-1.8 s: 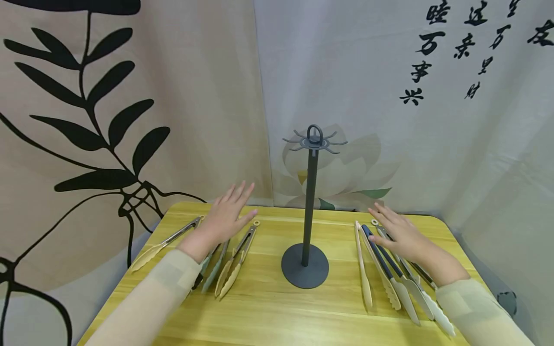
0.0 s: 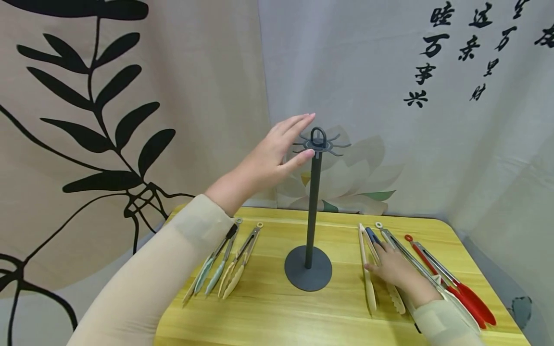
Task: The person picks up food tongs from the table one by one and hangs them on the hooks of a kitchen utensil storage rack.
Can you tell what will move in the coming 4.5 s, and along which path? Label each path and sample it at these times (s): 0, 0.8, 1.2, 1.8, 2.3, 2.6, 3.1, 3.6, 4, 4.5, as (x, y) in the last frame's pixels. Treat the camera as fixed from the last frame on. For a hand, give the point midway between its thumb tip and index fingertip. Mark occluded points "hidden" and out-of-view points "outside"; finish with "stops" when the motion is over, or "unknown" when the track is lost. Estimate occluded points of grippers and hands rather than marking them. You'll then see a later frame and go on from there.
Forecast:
cream plastic tongs: (368, 269) (368, 269) (368, 269) (368, 266) (367, 261) (368, 255) (368, 245) (366, 234) (365, 228) (367, 221)
left hand: (309, 135) (324, 142) (324, 143) (325, 144) (323, 144) (323, 144) (324, 144) stops
right hand: (363, 253) (362, 256) (362, 263) (364, 258) (362, 253) (363, 248) (363, 239) (362, 230) (361, 225) (363, 220)

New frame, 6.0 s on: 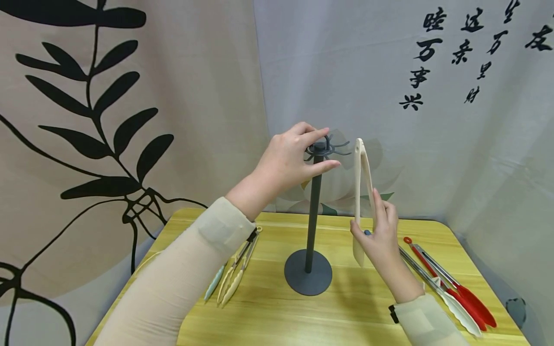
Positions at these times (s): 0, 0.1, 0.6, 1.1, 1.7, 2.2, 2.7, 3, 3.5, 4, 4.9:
cream plastic tongs: (363, 200) (363, 198) (361, 195) (360, 191) (361, 190) (361, 191) (359, 191) (356, 191) (354, 192) (348, 192) (342, 192)
right hand: (357, 207) (357, 206) (355, 202) (356, 199) (355, 199) (353, 200) (352, 200) (349, 201) (345, 202) (339, 206) (337, 206)

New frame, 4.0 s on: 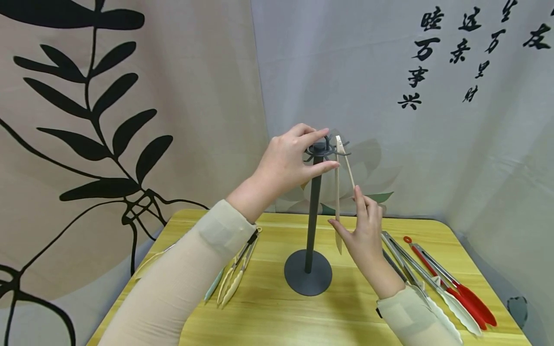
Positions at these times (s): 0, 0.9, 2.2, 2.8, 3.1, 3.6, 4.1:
cream plastic tongs: (345, 192) (340, 192) (320, 186) stops
right hand: (337, 206) (336, 206) (363, 217) (378, 225) (380, 231) (383, 239) (385, 242)

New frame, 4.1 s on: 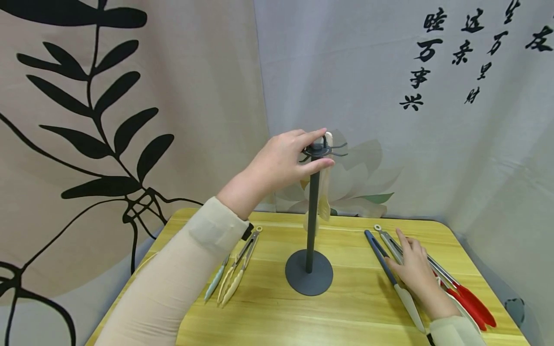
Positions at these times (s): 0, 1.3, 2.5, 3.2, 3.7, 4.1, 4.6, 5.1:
blue tongs with pale gray tips: (393, 278) (392, 276) (390, 275) (390, 270) (389, 264) (388, 257) (385, 248) (382, 239)
right hand: (386, 242) (380, 260) (383, 266) (383, 260) (379, 253) (378, 246) (378, 236) (375, 230)

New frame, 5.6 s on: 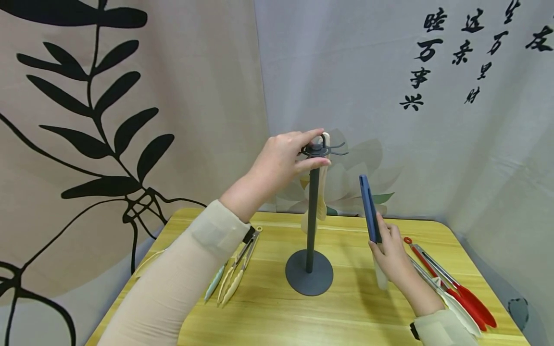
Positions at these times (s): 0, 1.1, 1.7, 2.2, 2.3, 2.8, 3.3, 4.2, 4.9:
blue tongs with pale gray tips: (375, 233) (371, 226) (371, 225) (369, 214) (368, 213) (365, 208) (364, 201) (358, 190) (353, 185)
right hand: (369, 226) (365, 223) (366, 222) (364, 213) (364, 212) (361, 207) (359, 202) (354, 191) (349, 185)

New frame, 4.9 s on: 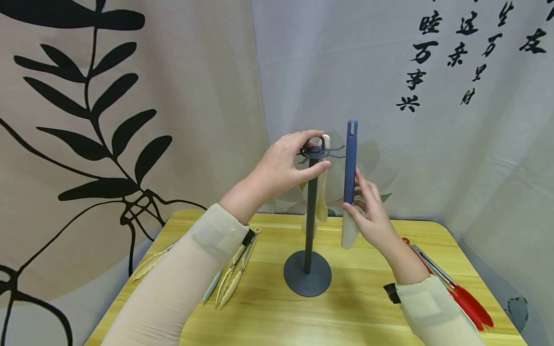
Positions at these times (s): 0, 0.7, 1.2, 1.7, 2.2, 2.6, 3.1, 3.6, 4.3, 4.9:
blue tongs with pale gray tips: (350, 185) (343, 186) (341, 187) (336, 188) (333, 191) (331, 195) (332, 195) (335, 194) (329, 191) (329, 191)
right hand: (346, 186) (339, 186) (337, 187) (332, 189) (328, 192) (327, 195) (329, 196) (331, 196) (339, 202) (350, 209)

